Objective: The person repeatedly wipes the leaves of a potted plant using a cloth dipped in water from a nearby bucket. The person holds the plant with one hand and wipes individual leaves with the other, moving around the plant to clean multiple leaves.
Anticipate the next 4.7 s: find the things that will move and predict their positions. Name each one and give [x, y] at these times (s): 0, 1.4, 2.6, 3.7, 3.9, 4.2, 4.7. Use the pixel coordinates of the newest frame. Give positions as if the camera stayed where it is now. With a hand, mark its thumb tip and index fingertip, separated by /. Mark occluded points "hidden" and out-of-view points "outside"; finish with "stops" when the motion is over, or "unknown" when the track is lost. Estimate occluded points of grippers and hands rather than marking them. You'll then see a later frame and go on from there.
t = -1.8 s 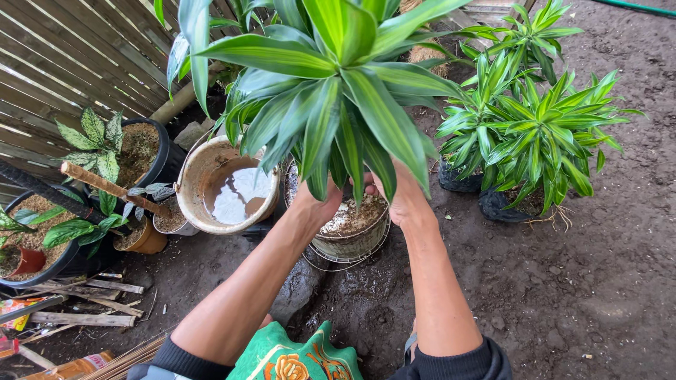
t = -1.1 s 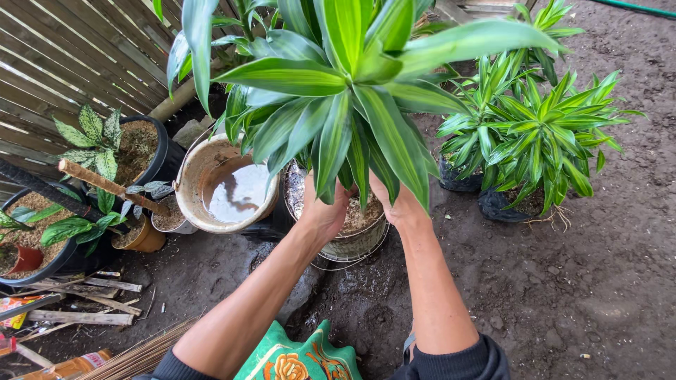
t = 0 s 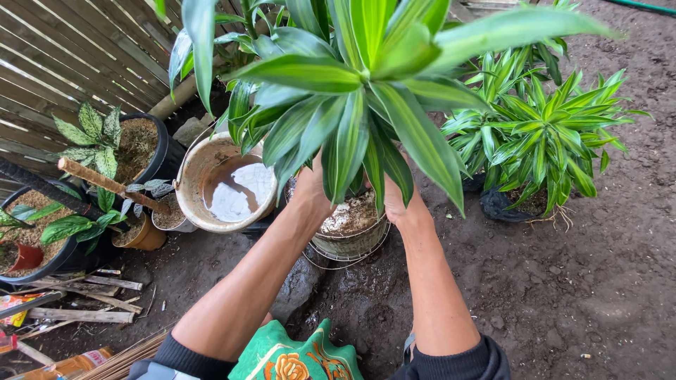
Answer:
small brown wiping cloth: hidden [320, 186] hidden [233, 185] [252, 191] [330, 186] hidden
tall striped-leaf plant in black grow bag: [349, 111] [347, 105] [351, 108] [346, 96] [331, 91] [329, 90] [338, 89]
left hand: [333, 129]/[345, 123] [339, 181]/[339, 175] [346, 176]/[344, 154] [227, 177]/[225, 170] [250, 186]/[258, 183] [319, 192]/[320, 187] [313, 130]/[293, 100]
right hand: [369, 155]/[365, 152] [366, 152]/[367, 159] [382, 150]/[368, 146] [366, 150]/[362, 156] [353, 144]/[352, 142] [352, 143]/[353, 145] [355, 136]/[350, 147]

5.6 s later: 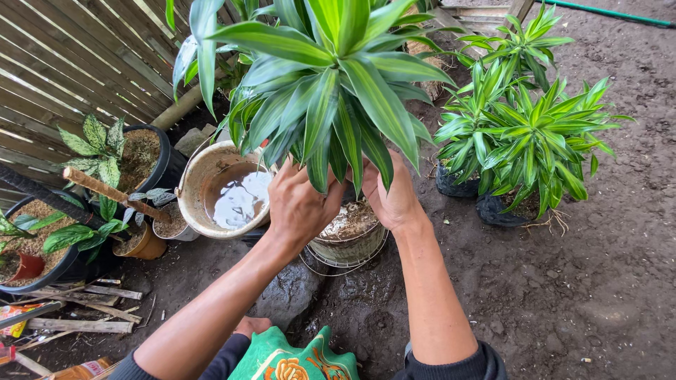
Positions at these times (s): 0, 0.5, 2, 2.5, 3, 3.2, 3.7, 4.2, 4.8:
small brown wiping cloth: hidden [296, 176] [324, 167] [324, 171] [326, 169] [336, 168] [360, 160] [303, 183] [286, 187]
tall striped-leaf plant in black grow bag: [336, 100] [336, 104] [349, 109] [355, 107] [367, 101] [380, 103] [407, 87] [417, 77] [427, 73]
left hand: [342, 177]/[339, 166] [291, 177]/[291, 165] [311, 150]/[311, 152] [326, 177]/[325, 176] [319, 166]/[321, 164] [339, 144]/[343, 144] [369, 152]/[368, 160] [306, 187]/[307, 184] [282, 190]/[286, 186]
right hand: [372, 144]/[352, 150] [343, 168]/[344, 177] [339, 167]/[342, 153] [365, 150]/[352, 151] [346, 159]/[345, 154] [349, 159]/[348, 157] [399, 198]/[394, 190] [441, 210]/[429, 206] [432, 143]/[434, 140]

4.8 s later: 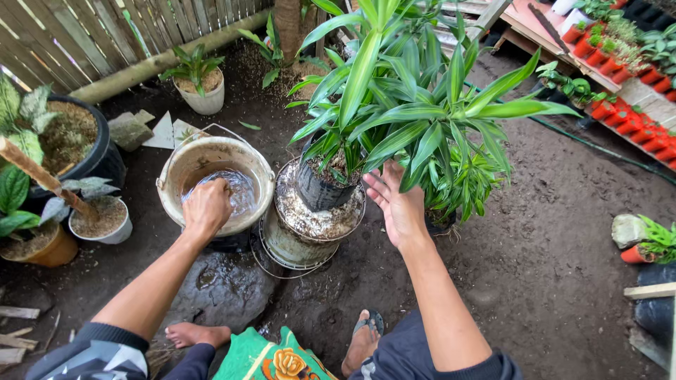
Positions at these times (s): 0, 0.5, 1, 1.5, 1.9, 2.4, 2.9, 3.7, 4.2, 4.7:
small brown wiping cloth: [226, 190] [269, 196] hidden hidden hidden hidden [344, 138] [345, 151] [342, 158] [338, 165]
left hand: [222, 193]/[225, 189] [267, 196]/[273, 184] [337, 163]/[336, 158] [343, 138]/[354, 123] [356, 165]/[362, 140] [350, 181]/[363, 169] [348, 137]/[347, 130] [361, 150]/[356, 148] [359, 158]/[356, 148] [354, 172]/[346, 163]
right hand: [387, 164]/[382, 162] [367, 154]/[367, 143] [369, 157]/[369, 148] [362, 152]/[361, 146] [377, 155]/[367, 141] [381, 149]/[372, 146] [371, 152]/[368, 149] [375, 160]/[364, 169] [392, 159]/[370, 169] [397, 159]/[380, 161]

